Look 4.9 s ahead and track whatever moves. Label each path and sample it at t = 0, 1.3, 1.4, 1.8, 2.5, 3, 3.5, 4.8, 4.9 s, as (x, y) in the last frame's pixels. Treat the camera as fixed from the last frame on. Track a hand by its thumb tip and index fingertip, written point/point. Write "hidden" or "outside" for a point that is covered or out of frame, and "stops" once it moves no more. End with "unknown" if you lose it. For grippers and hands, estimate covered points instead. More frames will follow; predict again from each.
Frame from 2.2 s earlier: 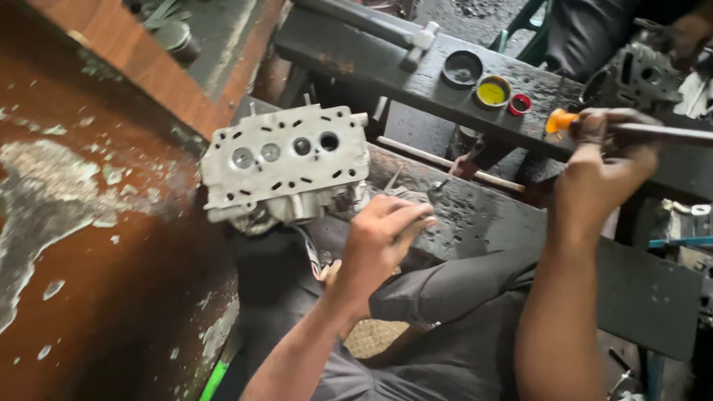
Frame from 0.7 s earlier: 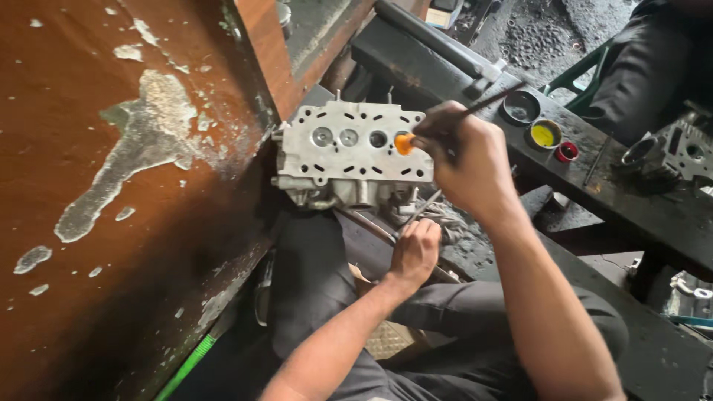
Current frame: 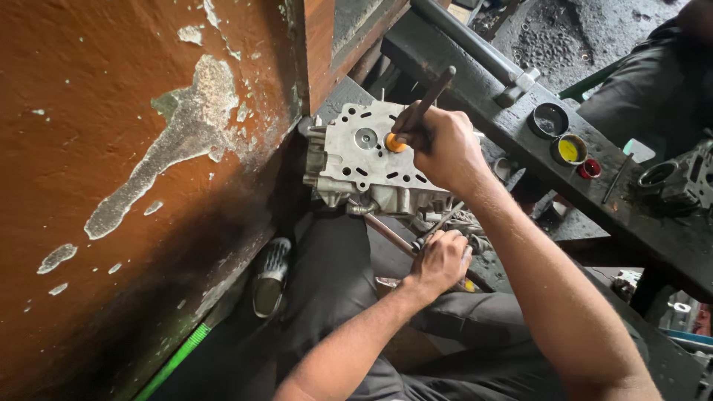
wooden lapping stick with orange suction cup: (423, 107) (679, 97) (641, 145) (703, 215) outside outside outside (377, 112) (370, 108)
steel engine valve: hidden (459, 135) (453, 169) (512, 196) hidden hidden (549, 264) stops
left hand: (470, 252)/(464, 248) (381, 230)/(375, 204) (391, 222)/(383, 189) (484, 197)/(483, 186) (584, 270)/(592, 259) (585, 276)/(590, 259) (491, 283)/(494, 257) (465, 276)/(476, 253) (465, 275)/(476, 252)
right hand: (414, 136)/(402, 127) (586, 109)/(592, 99) (580, 149)/(583, 138) (647, 207)/(649, 196) outside outside/(705, 224) (701, 216)/(696, 217) (390, 153)/(366, 134) (389, 153)/(367, 132)

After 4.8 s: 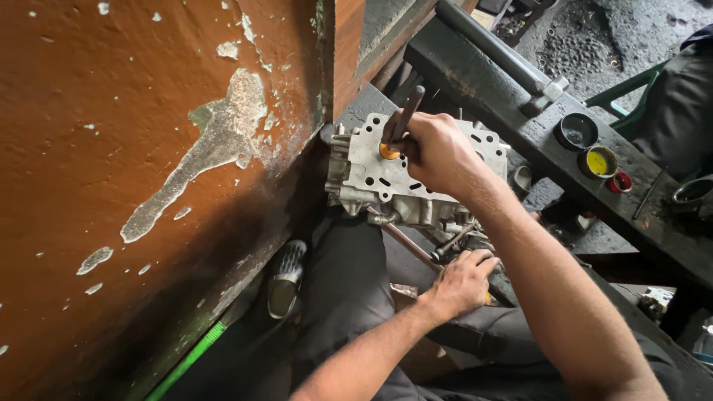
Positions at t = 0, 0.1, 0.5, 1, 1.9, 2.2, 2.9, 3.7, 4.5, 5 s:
wooden lapping stick with orange suction cup: (404, 119) (397, 116) (523, 64) (654, 203) outside outside (530, 250) (523, 256) stops
steel engine valve: hidden hidden (433, 122) (502, 228) (579, 290) (571, 302) stops
grey cloth rag: (477, 242) (477, 242) (477, 242) (477, 242) (477, 242) (477, 242) (454, 324) (425, 319) (417, 315) (448, 311)
left hand: (484, 281)/(496, 259) (484, 280)/(496, 258) (483, 308)/(484, 291) (477, 257)/(467, 232) (605, 302)/(601, 285) (544, 287)/(541, 256) (477, 326)/(470, 317) (450, 311)/(451, 286) (439, 310)/(437, 299) (415, 301)/(422, 287)
right hand: (415, 159)/(392, 140) (414, 159)/(393, 139) (507, 59)/(520, 43) (625, 211)/(618, 200) outside outside (506, 266)/(520, 264) (486, 339)/(465, 302) (473, 342)/(468, 310) (511, 301)/(502, 299)

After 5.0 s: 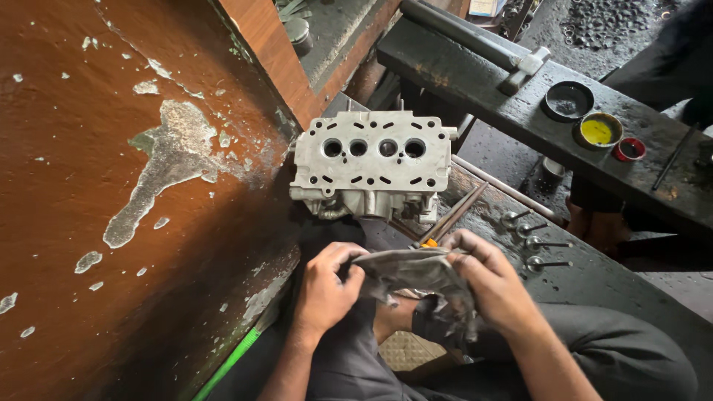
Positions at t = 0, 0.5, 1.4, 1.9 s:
grey cloth rag: (414, 278) (375, 291) (411, 276) (392, 278)
left hand: (358, 266)/(364, 253) (370, 249)/(380, 248) (405, 282)/(403, 245) (382, 245)/(372, 261)
right hand: (450, 255)/(443, 254) (423, 278)/(418, 255) (429, 255)/(426, 245) (423, 279)/(416, 256)

